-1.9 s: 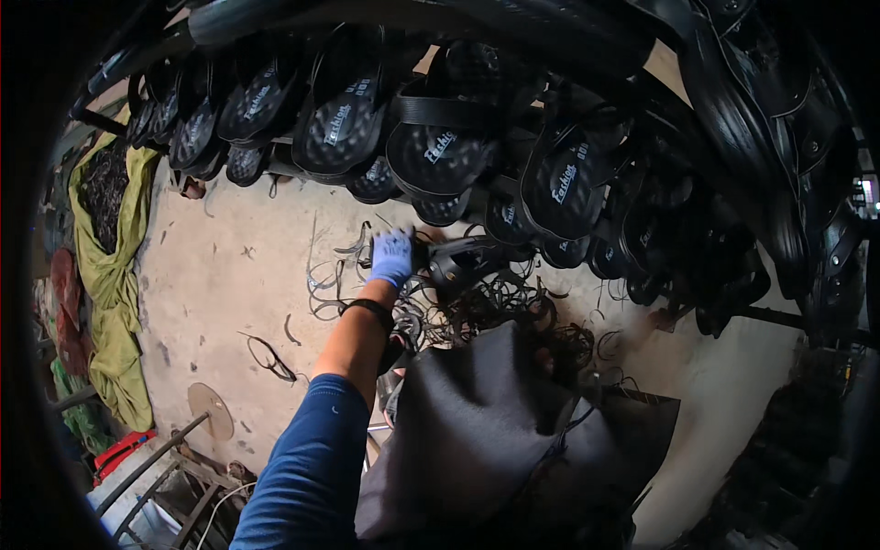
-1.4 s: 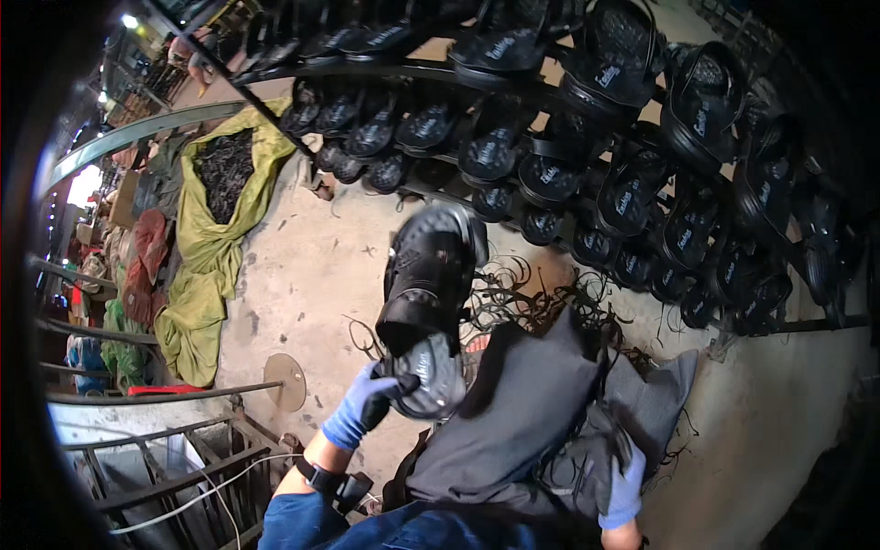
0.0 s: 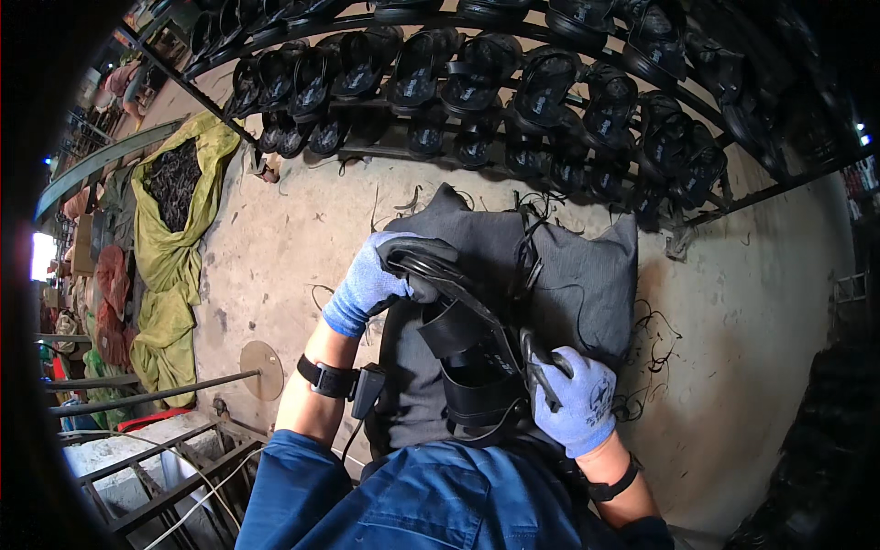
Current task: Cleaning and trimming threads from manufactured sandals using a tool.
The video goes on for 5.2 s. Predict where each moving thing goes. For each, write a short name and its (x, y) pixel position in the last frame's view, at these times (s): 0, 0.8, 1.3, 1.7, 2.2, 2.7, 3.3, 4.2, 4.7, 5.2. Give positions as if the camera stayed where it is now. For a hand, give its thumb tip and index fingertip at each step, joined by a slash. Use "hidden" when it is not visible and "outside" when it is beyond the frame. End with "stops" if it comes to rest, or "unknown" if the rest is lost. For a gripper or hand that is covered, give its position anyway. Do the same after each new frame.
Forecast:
black strapped sandal: (467, 337) (461, 349) (463, 341) (468, 344) (494, 350) (544, 376) (588, 417) (585, 441) (560, 438) (545, 431)
trimming scissors: (531, 357) (523, 362) (517, 319) (531, 322) (570, 329) (629, 351) (658, 388) (647, 447) (637, 461) (633, 464)
left hand: (433, 290)/(435, 254) (426, 298)/(423, 257) (433, 313)/(436, 246) (459, 314)/(471, 254) (486, 316)/(519, 264) (545, 368)/(589, 273) (617, 411)/(651, 273) (606, 434)/(667, 360) (543, 423)/(605, 361) (526, 417)/(596, 341)
right hand: (537, 384)/(531, 363) (529, 389)/(521, 368) (544, 363)/(524, 335) (558, 369)/(544, 343) (612, 383)/(588, 345) (678, 419)/(665, 385) (708, 421)/(688, 395) (659, 492)/(657, 465) (638, 494)/(637, 472) (637, 489)/(634, 470)

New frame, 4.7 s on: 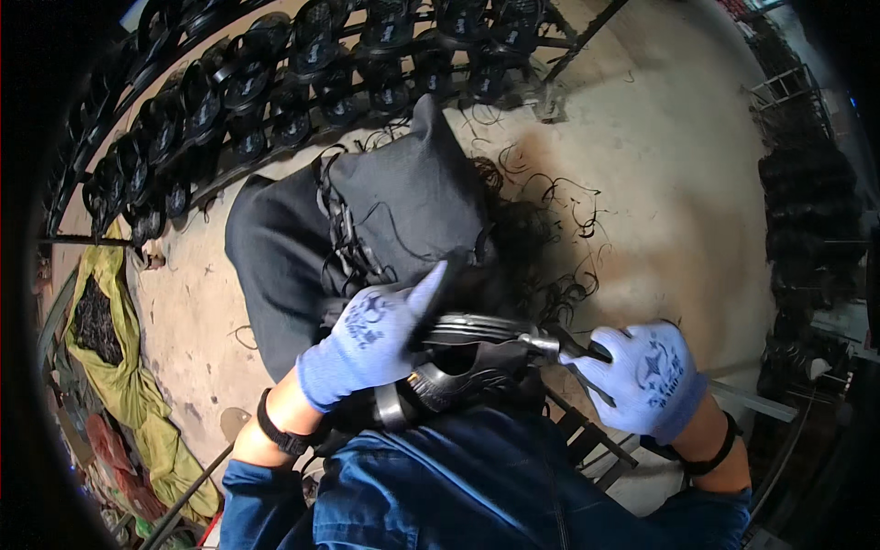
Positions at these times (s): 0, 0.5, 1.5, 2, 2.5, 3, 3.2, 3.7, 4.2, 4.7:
black strapped sandal: (447, 360) (425, 360) (380, 352) (255, 283) (275, 279) (286, 276) (296, 274) (317, 268) (430, 304) (458, 315)
trimming scissors: (561, 346) (553, 353) (368, 311) (350, 286) (311, 223) (282, 178) (285, 159) (302, 158) (597, 278) (564, 341)
left hand: (427, 351)/(450, 253) (406, 354)/(419, 238) (321, 322)/(328, 265) (228, 272)/(227, 192) (249, 255)/(241, 186) (276, 231)/(266, 157) (284, 223)/(278, 146) (313, 209)/(307, 136) (525, 249)/(549, 214) (515, 288)/(535, 251)
right hand: (588, 385)/(567, 360) (577, 382)/(557, 360) (407, 337)/(382, 319) (359, 302)/(337, 283) (339, 246)/(308, 231) (330, 181)/(294, 177) (336, 153)/(298, 155) (358, 153)/(312, 155) (606, 302)/(600, 278) (560, 357)/(561, 340)

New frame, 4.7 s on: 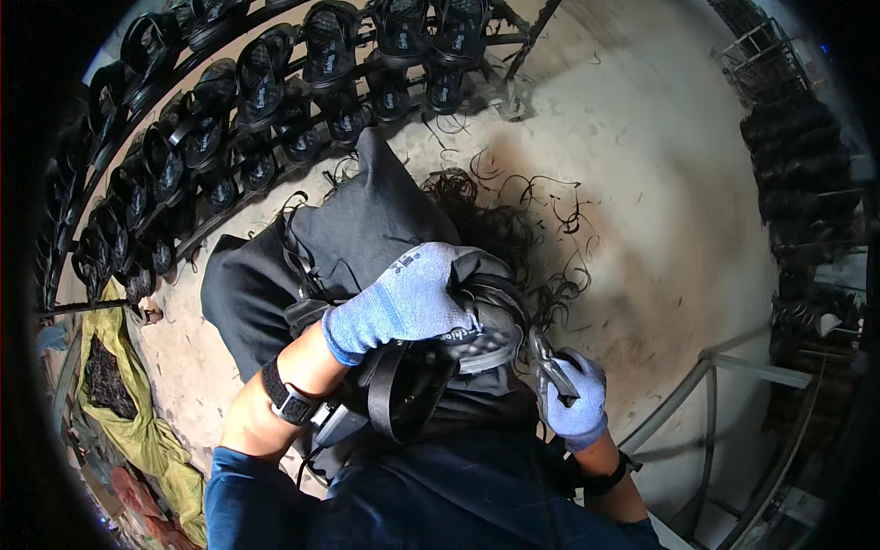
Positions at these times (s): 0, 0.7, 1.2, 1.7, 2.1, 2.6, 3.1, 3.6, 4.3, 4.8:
black strapped sandal: (426, 355) (418, 352) (419, 362) (416, 385) (407, 386) stops
trimming scissors: (545, 360) (543, 341) (551, 333) (530, 332) (521, 357) (543, 367) (541, 359) (528, 366) (536, 376) (530, 364)
left hand: (481, 321)/(499, 278) (468, 313)/(490, 265) (474, 321)/(492, 271) (495, 357)/(505, 296) (503, 366)/(499, 298) (413, 396)/(424, 327) (411, 400)/(418, 325) (420, 411)/(427, 328) (418, 406)/(417, 330) (414, 411)/(416, 329)
right hand: (542, 377)/(541, 360) (544, 355)/(541, 338) (564, 356)/(551, 330) (567, 349)/(544, 335) (555, 377)/(530, 360) (577, 394)/(559, 377) (572, 375)/(551, 364) (552, 392)/(532, 376) (559, 419)/(540, 393) (563, 400)/(546, 382)

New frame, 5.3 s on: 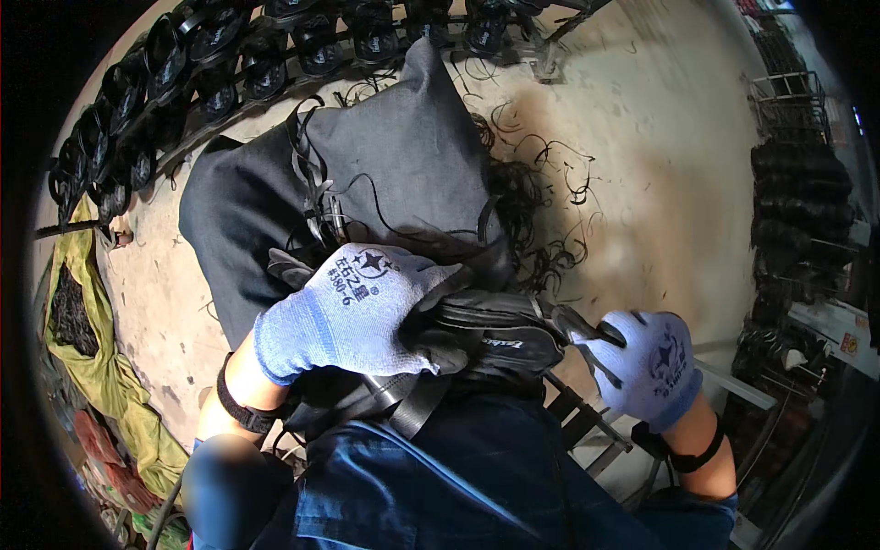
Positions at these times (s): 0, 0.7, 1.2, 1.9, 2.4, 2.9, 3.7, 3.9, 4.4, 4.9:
black strapped sandal: (433, 337) (370, 343) (432, 347) (433, 351) (418, 342) (394, 343) (440, 284) (350, 60) hidden hidden
trimming scissors: (572, 327) (450, 331) (556, 351) (538, 338) (560, 350) (456, 318) hidden hidden hidden hidden
left hand: (444, 367)/(453, 269) (448, 371)/(455, 274) (448, 350)/(456, 286) (447, 357)/(452, 280) (353, 337)/(358, 246) (351, 345)/(355, 246) (297, 275)/(238, 193) (92, 206)/(65, 175) unknown
right hand: (597, 360)/(587, 341) (583, 367)/(564, 344) (585, 394)/(570, 367) (568, 378)/(552, 355) (585, 388)/(566, 365) (495, 357)/(469, 325) (555, 345)/(564, 294) (514, 252)/(506, 214) unknown

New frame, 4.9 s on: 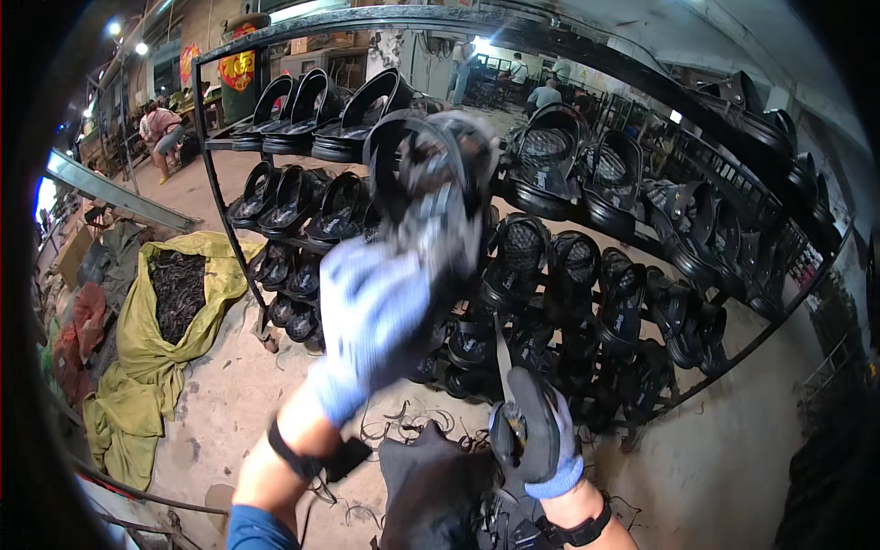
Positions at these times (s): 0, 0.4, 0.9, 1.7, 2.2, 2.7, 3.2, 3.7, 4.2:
black strapped sandal: (433, 199) (516, 474) (463, 532) (483, 534) (514, 547) outside outside outside outside
trimming scissors: (506, 385) (520, 467) (530, 529) (528, 535) (552, 532) (570, 540) (593, 548) (591, 541) (596, 547)
left hand: (421, 312)/(441, 279) outside/(482, 537) (428, 495)/(428, 459) (467, 516)/(472, 471) (522, 544)/(534, 485) (540, 549)/(554, 470) outside/(549, 470) (547, 541)/(548, 463) outside/(576, 476)
right hand: (506, 407)/(500, 371) (551, 535)/(556, 510) outside/(539, 530) outside/(533, 540) outside/(559, 544) outside outside outside/(606, 547) outside

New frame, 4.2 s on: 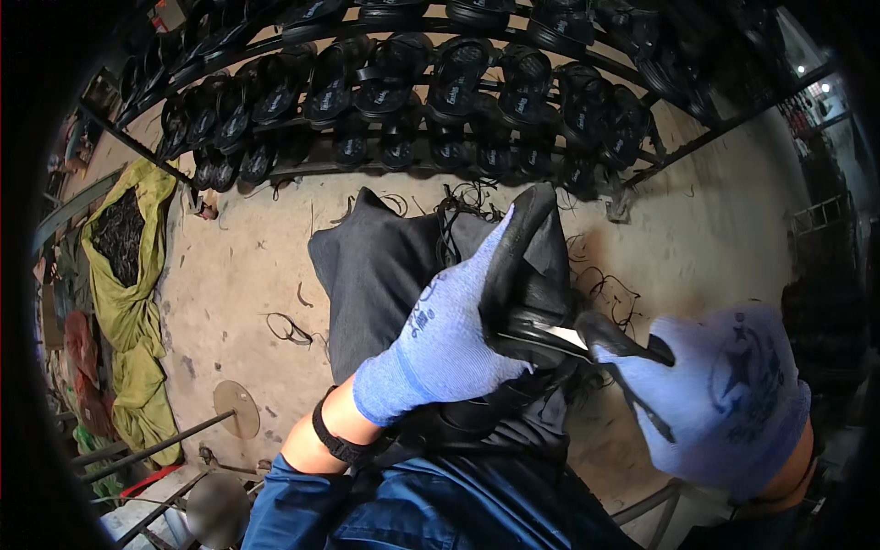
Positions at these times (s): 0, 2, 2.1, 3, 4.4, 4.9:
black strapped sandal: (516, 364) (508, 415) (506, 414) (500, 416) (393, 318) (404, 304)
trimming scissors: (591, 341) (574, 415) (570, 408) (570, 406) (475, 325) (460, 260)
left hand: (550, 354)/(532, 193) (489, 409)/(552, 341) (489, 408)/(550, 337) (487, 400)/(532, 315) (382, 282)/(381, 209) (395, 264)/(394, 210)
right hand: (652, 383)/(623, 357) (595, 453)/(586, 427) (601, 446)/(593, 419) (597, 433)/(586, 417) (484, 342)/(474, 319) (477, 284)/(458, 263)

